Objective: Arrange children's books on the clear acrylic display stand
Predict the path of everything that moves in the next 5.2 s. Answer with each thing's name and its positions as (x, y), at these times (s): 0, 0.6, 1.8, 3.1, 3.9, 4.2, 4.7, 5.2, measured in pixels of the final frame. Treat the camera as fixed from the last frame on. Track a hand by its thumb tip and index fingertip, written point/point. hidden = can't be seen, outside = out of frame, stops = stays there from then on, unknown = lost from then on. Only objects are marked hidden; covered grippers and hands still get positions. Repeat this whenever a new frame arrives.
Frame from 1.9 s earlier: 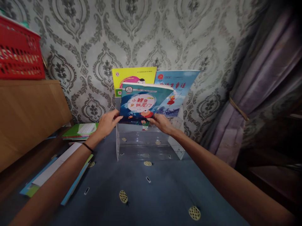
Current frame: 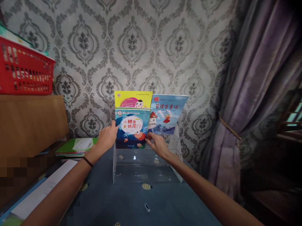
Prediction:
left hand: (117, 127)/(115, 127) (116, 127)/(116, 127) (116, 132)/(116, 127) (113, 134)/(114, 132) (114, 133)/(116, 128) (113, 131)/(115, 123) (113, 129)/(116, 122) (116, 126)/(118, 124)
right hand: (146, 139)/(145, 141) (146, 139)/(146, 140) (143, 134)/(147, 133) (143, 137)/(145, 141) (143, 136)/(145, 137) (142, 134)/(144, 131) (143, 134)/(143, 132) (146, 128)/(145, 119)

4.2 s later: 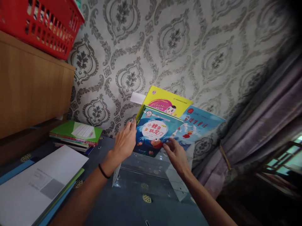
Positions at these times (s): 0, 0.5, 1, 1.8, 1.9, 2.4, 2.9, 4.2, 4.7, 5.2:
left hand: (132, 129)/(135, 121) (133, 128)/(137, 119) (137, 125)/(138, 123) (138, 128)/(137, 124) (137, 130)/(136, 126) (133, 137)/(132, 136) (134, 137)/(132, 139) (133, 136)/(133, 134) (128, 135)/(132, 124) (134, 138)/(136, 124)
right hand: (163, 143)/(162, 139) (164, 143)/(162, 141) (172, 139)/(171, 127) (173, 150)/(166, 137) (173, 153)/(165, 142) (170, 152)/(162, 149) (168, 150)/(162, 152) (169, 150)/(161, 147) (166, 147)/(162, 138) (164, 147)/(159, 138)

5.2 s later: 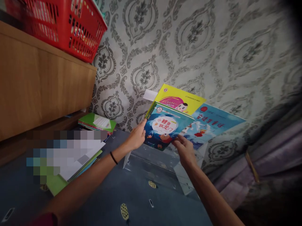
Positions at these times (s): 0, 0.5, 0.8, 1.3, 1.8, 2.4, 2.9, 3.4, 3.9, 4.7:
white envelope with gray print: (76, 157) (76, 157) (76, 157) (76, 157) (76, 157) (76, 157) (76, 157) (76, 157) (78, 155) (84, 163)
left hand: (144, 130)/(147, 119) (144, 131)/(148, 119) (136, 132)/(142, 121) (120, 176)/(126, 172) (120, 190)/(126, 189) (119, 191)/(122, 193) (118, 192)/(120, 192) (107, 193)/(111, 189) (82, 173)/(75, 160) (79, 183)/(74, 184)
right hand: (173, 141)/(168, 133) (172, 142)/(168, 133) (176, 144)/(176, 134) (140, 199)/(134, 198) (135, 208)/(128, 207) (135, 210)/(125, 210) stops

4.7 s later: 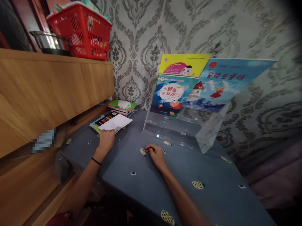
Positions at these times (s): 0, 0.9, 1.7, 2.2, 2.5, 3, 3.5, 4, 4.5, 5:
white envelope with gray print: (116, 123) (136, 146) (136, 146) (137, 146) (137, 145) (137, 147) (137, 145) (140, 151) stops
left hand: (115, 131)/(113, 134) (119, 143)/(121, 136) unknown
right hand: (149, 149)/(144, 149) (146, 151)/(141, 148) (147, 150)/(141, 147) (147, 150)/(142, 147) (148, 150)/(142, 147) (148, 151)/(143, 148) (149, 153)/(143, 150) (151, 165)/(151, 165) (140, 151)/(136, 145) (127, 152)/(123, 150)

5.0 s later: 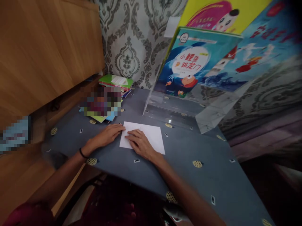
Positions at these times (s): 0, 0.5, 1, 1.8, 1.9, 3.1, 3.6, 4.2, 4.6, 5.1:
left hand: (119, 133)/(126, 131) (121, 134)/(126, 131) (118, 138)/(125, 135) (119, 147)/(123, 145) (119, 147)/(123, 145) (124, 142)/(127, 138) (120, 133)/(127, 126) (123, 129)/(129, 124) stops
right hand: (129, 141)/(123, 138) (123, 150)/(117, 145) (123, 150)/(117, 143) (124, 148)/(119, 138) (124, 148)/(119, 137) (124, 139)/(122, 129) (124, 140)/(124, 129) (125, 136)/(126, 124) (122, 136)/(126, 123) (123, 135)/(129, 123)

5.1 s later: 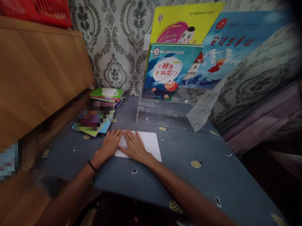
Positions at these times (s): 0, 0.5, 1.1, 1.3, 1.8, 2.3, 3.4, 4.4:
left hand: (117, 140)/(124, 132) (119, 137)/(124, 132) (124, 138)/(130, 132) (126, 138)/(132, 131) (129, 136)/(133, 131) (135, 138)/(141, 133) (153, 140)/(156, 134) (152, 145)/(160, 147)
right hand: (118, 146)/(123, 132) (125, 142)/(127, 132) (128, 143)/(130, 132) (130, 143)/(133, 132) (139, 143)/(140, 133) (139, 144)/(141, 133) (161, 134)/(155, 128) (162, 135)/(155, 130)

